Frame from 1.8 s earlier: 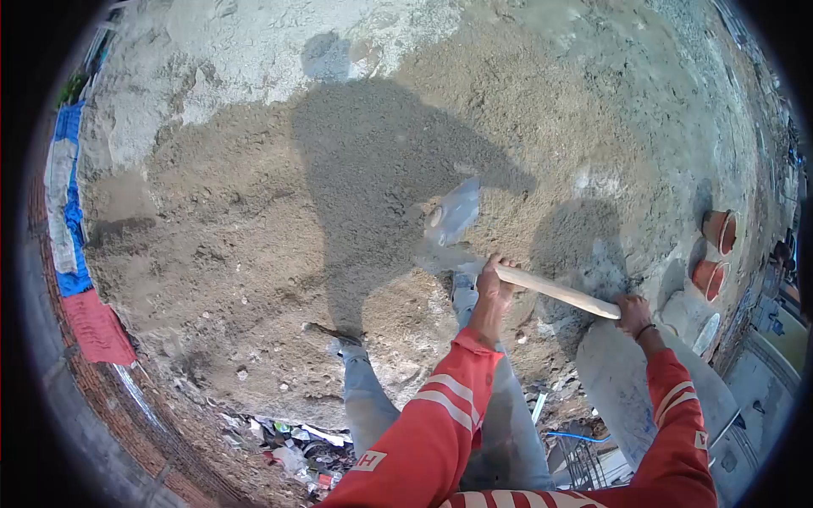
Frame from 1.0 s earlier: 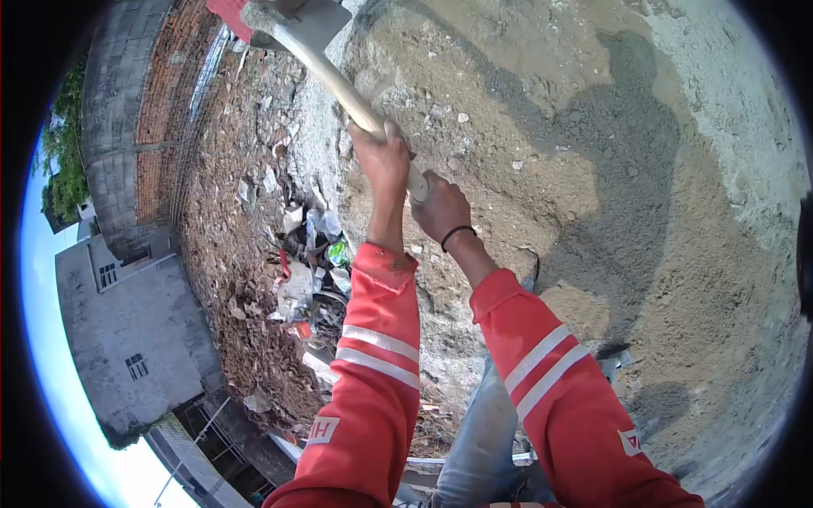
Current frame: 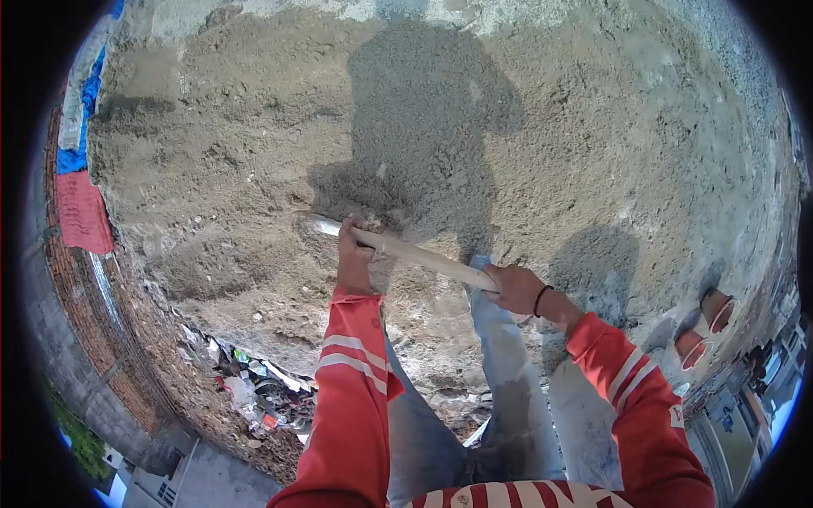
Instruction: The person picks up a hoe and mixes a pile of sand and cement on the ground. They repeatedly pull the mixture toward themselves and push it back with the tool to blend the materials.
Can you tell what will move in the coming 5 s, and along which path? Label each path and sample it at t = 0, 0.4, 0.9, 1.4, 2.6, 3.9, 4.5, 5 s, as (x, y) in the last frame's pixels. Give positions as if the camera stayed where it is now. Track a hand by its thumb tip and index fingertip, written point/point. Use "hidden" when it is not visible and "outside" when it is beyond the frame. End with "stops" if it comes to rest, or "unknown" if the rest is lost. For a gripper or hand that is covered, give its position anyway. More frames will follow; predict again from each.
wooden-handled hoe: (387, 245) (609, 291) (218, 284) (108, 317) (430, 257) (88, 290) (169, 235) (365, 168)
left hand: (350, 211)/(354, 219) (614, 266)/(614, 274) (209, 262)/(211, 262) (124, 304)/(124, 309) (387, 218)/(391, 227) (104, 273)/(104, 279) (195, 226)/(196, 228) (324, 141)/(328, 146)
right hand: (489, 293)/(489, 273) (699, 348)/(703, 341) (321, 333)/(319, 317) (144, 319)/(145, 308) (542, 303)/(538, 285) (130, 283)/(126, 274) (199, 261)/(205, 247) (456, 193)/(452, 178)

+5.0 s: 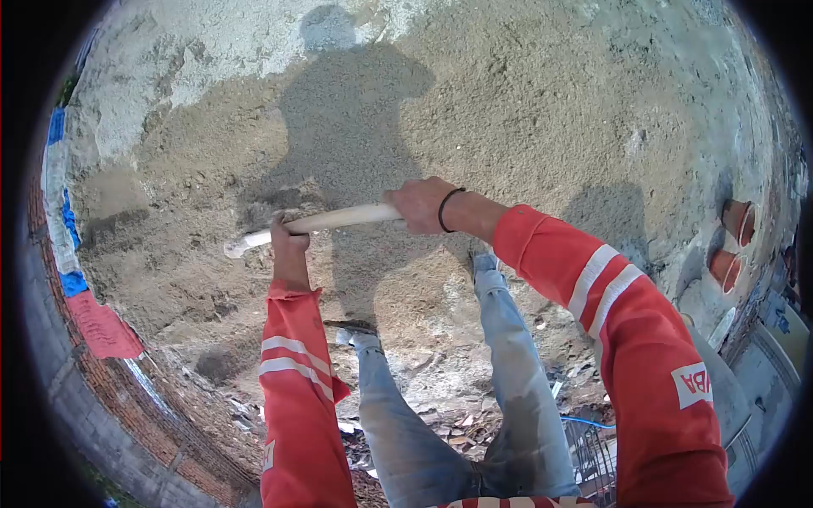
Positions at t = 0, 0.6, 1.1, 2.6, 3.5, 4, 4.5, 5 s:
wooden-handled hoe: (318, 222) (511, 272) (162, 407) (444, 290) (206, 416) (216, 413) (235, 393) (401, 300)
left hand: (280, 205)/(285, 209) (526, 249)/(528, 255) (156, 398)/(157, 397) (399, 266)/(404, 273) (186, 406)/(188, 403) (231, 398)/(234, 401) (249, 377)/(253, 379) (371, 274)/(373, 281)
right hand: (404, 219)/(396, 204) (645, 313)/(647, 301) (224, 395)/(212, 386) (568, 298)/(562, 279) (281, 420)/(269, 411) (245, 417)/(245, 408) (266, 398)/(267, 388) (523, 309)/(514, 291)

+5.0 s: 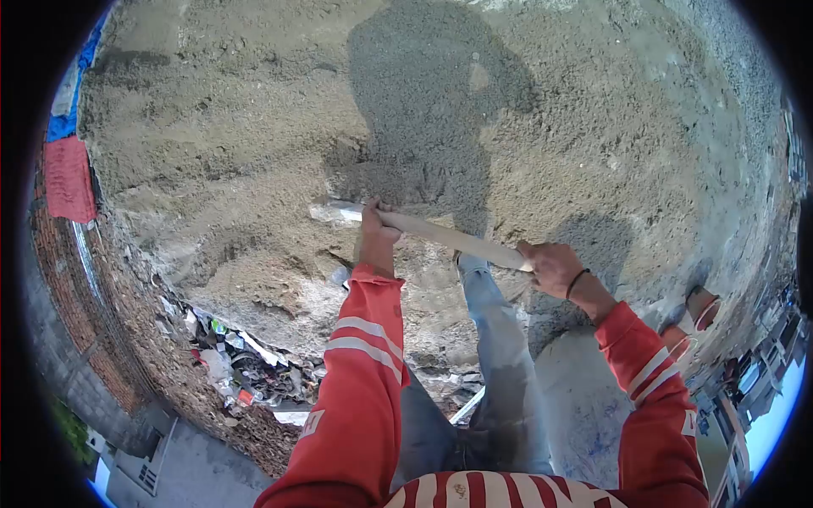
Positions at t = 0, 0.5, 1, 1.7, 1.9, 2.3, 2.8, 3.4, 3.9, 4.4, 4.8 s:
wooden-handled hoe: (409, 225) (562, 271) (159, 229) (410, 231) (553, 275) (479, 238) (200, 99) (560, 275) (216, 253) (181, 291) (225, 288)
left hand: (380, 194)/(379, 201) (564, 242)/(561, 249) (148, 204)/(151, 203) (380, 195)/(378, 204) (551, 246)/(549, 253) (489, 213)/(487, 218) (236, 91)/(239, 93) (567, 252)/(565, 260) (207, 236)/(212, 237) (199, 288)/(201, 290) (242, 277)/(245, 277)
right hand: (529, 272)/(528, 251) (641, 357)/(644, 347) (235, 264)/(229, 242) (529, 299)/(528, 277) (631, 359)/(635, 345) (566, 339)/(569, 329) (273, 143)/(276, 125) (632, 373)/(637, 368) (323, 316)/(320, 303) (222, 328)/(224, 316) (255, 324)/(264, 315)

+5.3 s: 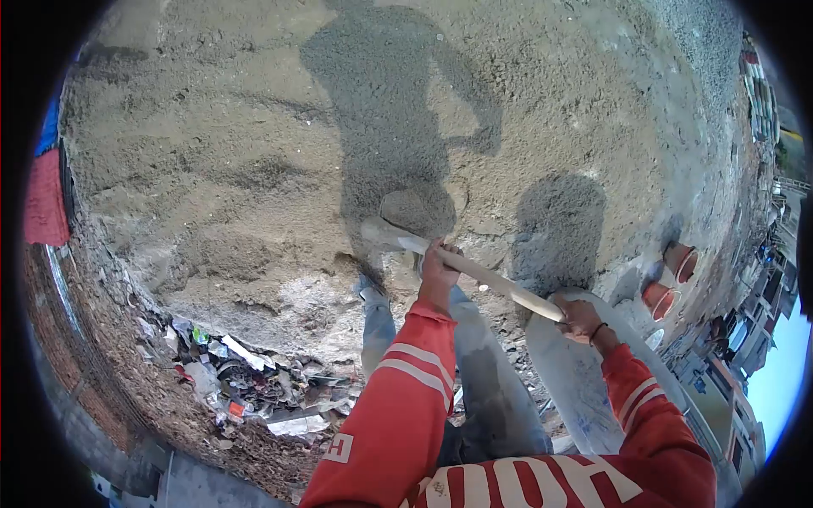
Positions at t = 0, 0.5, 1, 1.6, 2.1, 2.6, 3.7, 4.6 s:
wooden-handled hoe: (452, 259) (422, 254) (125, 314) (188, 309) (220, 304) (518, 286) (181, 286) (519, 298)
left hand: (441, 232)/(439, 241) (413, 229)/(412, 233) (113, 301)/(115, 301) (205, 310)/(207, 314) (213, 281)/(213, 280) (515, 261)/(515, 267) (200, 282)/(202, 285) (511, 276)/(510, 282)
right hand: (559, 320)/(557, 304) (534, 313)/(534, 300) (206, 341)/(202, 330) (224, 348)/(227, 338) (258, 341)/(263, 330) (612, 358)/(614, 351) (213, 325)/(216, 312) (611, 375)/(613, 367)

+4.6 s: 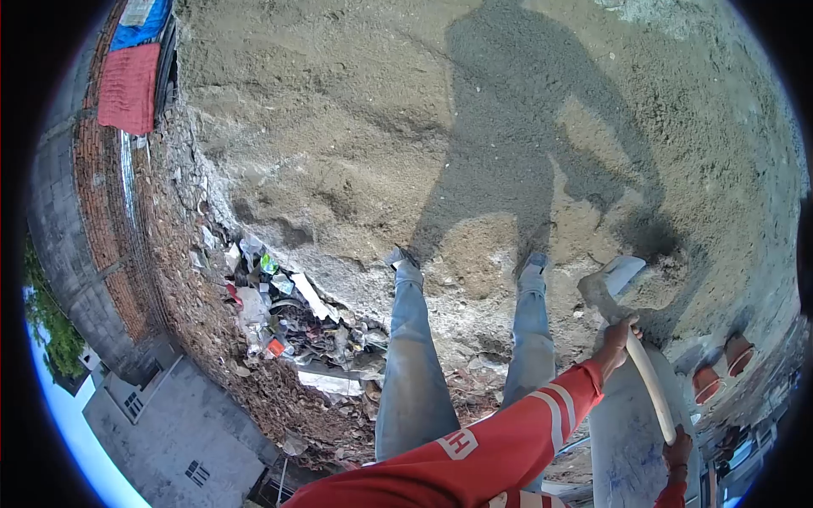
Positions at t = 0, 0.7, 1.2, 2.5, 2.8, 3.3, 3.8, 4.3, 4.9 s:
wooden-handled hoe: (629, 337) (272, 107) (410, 175) (281, 81) (272, 97) (390, 171) (595, 275) (330, 70) (359, 110)
left hand: (635, 313)/(631, 318) (296, 101)/(297, 103) (419, 177)/(419, 179) (285, 43)/(286, 44) (298, 111)/(294, 114) (396, 148)/(395, 149) (599, 249)/(594, 253) (342, 48)/(342, 48) (383, 133)/(371, 128)
right hand: (670, 437)/(675, 430) (322, 198)/(331, 185) (410, 252)/(426, 249) (340, 210)/(352, 189) (300, 180)/(311, 166) (424, 246)/(436, 238) (644, 374)/(650, 363) (383, 201)/(394, 177) (360, 204)/(379, 194)

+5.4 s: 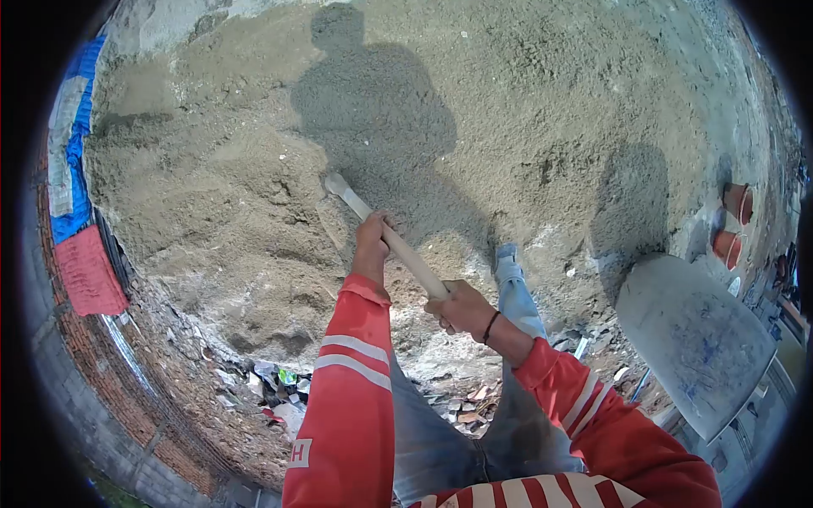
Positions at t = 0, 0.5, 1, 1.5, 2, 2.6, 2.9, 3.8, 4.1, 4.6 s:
wooden-handled hoe: (384, 234) (519, 235) (284, 224) (365, 272) (553, 267) (422, 215) (252, 166) (347, 252) (380, 264) (603, 271)
left hand: (385, 208)/(385, 208) (517, 208)/(516, 215) (306, 219)/(301, 223) (377, 254)/(378, 259) (527, 227)/(525, 233) (421, 185)/(420, 186) (266, 155)/(263, 156) (369, 266)/(359, 264) (395, 257)/(395, 259) (586, 240)/(583, 244)
right hand: (427, 304)/(435, 305) (612, 295)/(613, 285) (360, 315)/(364, 296) (388, 334)/(402, 329) (622, 345)/(623, 330) (518, 322)/(522, 310) (307, 241)/(313, 223) (368, 334)/(376, 331) (400, 331)/(413, 328) (660, 355)/(662, 345)

